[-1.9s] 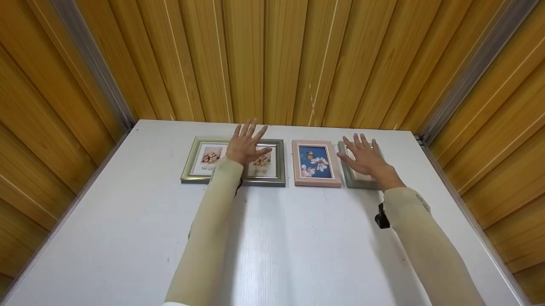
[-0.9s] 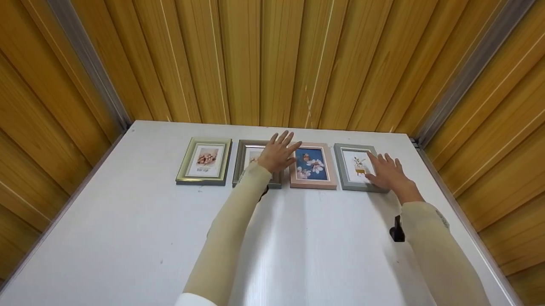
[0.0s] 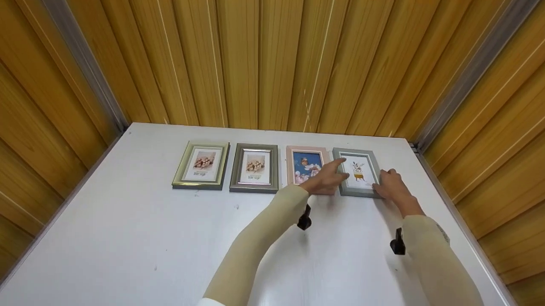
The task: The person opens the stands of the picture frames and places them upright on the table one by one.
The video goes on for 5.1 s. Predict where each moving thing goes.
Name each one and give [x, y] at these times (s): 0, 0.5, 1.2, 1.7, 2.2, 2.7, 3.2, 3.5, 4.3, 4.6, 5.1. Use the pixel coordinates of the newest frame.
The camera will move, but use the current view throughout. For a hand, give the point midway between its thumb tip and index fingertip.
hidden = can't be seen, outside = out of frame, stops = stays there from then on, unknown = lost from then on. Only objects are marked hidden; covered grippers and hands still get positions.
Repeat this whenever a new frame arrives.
blue-gray picture frame with plant print: [359, 172] [357, 171] [359, 173] [363, 171] [360, 161] [343, 155] [334, 155] [329, 157] [325, 154] stops
left hand: [351, 169] [355, 178] [360, 180] [359, 175] [345, 163] [329, 162] [319, 159] [318, 159] [328, 153] [329, 151] [327, 160]
right hand: [383, 180] [384, 181] [386, 183] [389, 181] [386, 173] [372, 163] [357, 165] [349, 168] [332, 171] [324, 168] [322, 167]

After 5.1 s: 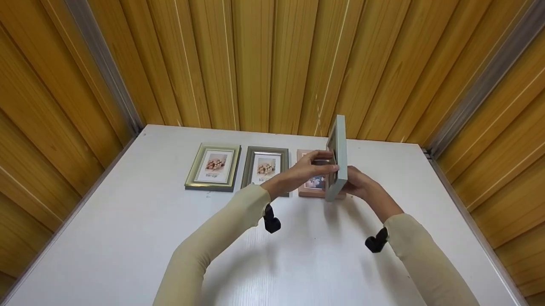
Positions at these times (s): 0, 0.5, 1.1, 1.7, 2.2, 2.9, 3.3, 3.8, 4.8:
blue-gray picture frame with plant print: [337, 158] [337, 159] [340, 161] [335, 160] [333, 160] [343, 160] [354, 155] [371, 152] [387, 162]
left hand: [339, 164] [336, 165] [327, 164] [328, 159] [326, 155] [329, 160] [338, 157] [354, 159] [370, 173]
right hand: [333, 171] [335, 174] [339, 177] [345, 175] [348, 172] [364, 167] [377, 160] [395, 157] [411, 168]

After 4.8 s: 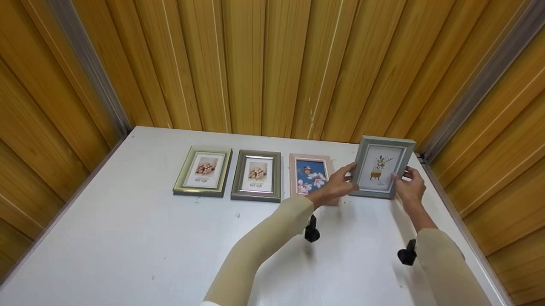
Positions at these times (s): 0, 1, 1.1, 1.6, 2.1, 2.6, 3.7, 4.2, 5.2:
left hand: [363, 178] [351, 180] [345, 180] [315, 175] [304, 180] [309, 184] [300, 172] [292, 170] [306, 168]
right hand: [404, 173] [412, 187] [412, 193] [371, 201] [337, 194] [334, 193] [337, 189] [335, 186] [331, 187]

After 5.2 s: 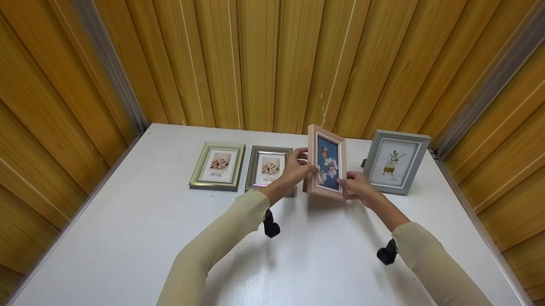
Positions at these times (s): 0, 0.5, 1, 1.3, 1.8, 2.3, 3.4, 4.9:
left hand: [319, 162] [333, 164] [338, 159] [336, 161] [334, 169] [329, 170] [319, 165] [310, 148]
right hand: [344, 181] [341, 185] [336, 187] [333, 187] [334, 187] [337, 190] [335, 189] [354, 165]

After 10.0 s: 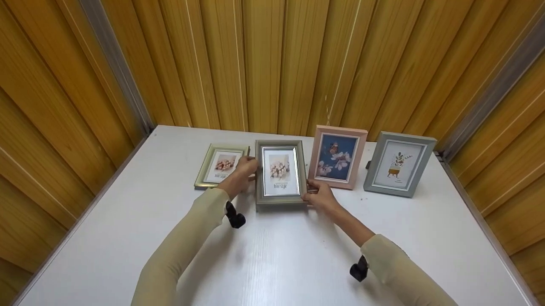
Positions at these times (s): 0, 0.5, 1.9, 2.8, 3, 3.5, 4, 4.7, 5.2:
dark silver picture frame: [280, 173] [281, 177] [301, 177] [312, 175] stops
left hand: [262, 166] [265, 171] [297, 168] [313, 172] [312, 179] [314, 190] [310, 192] [300, 185] [298, 183]

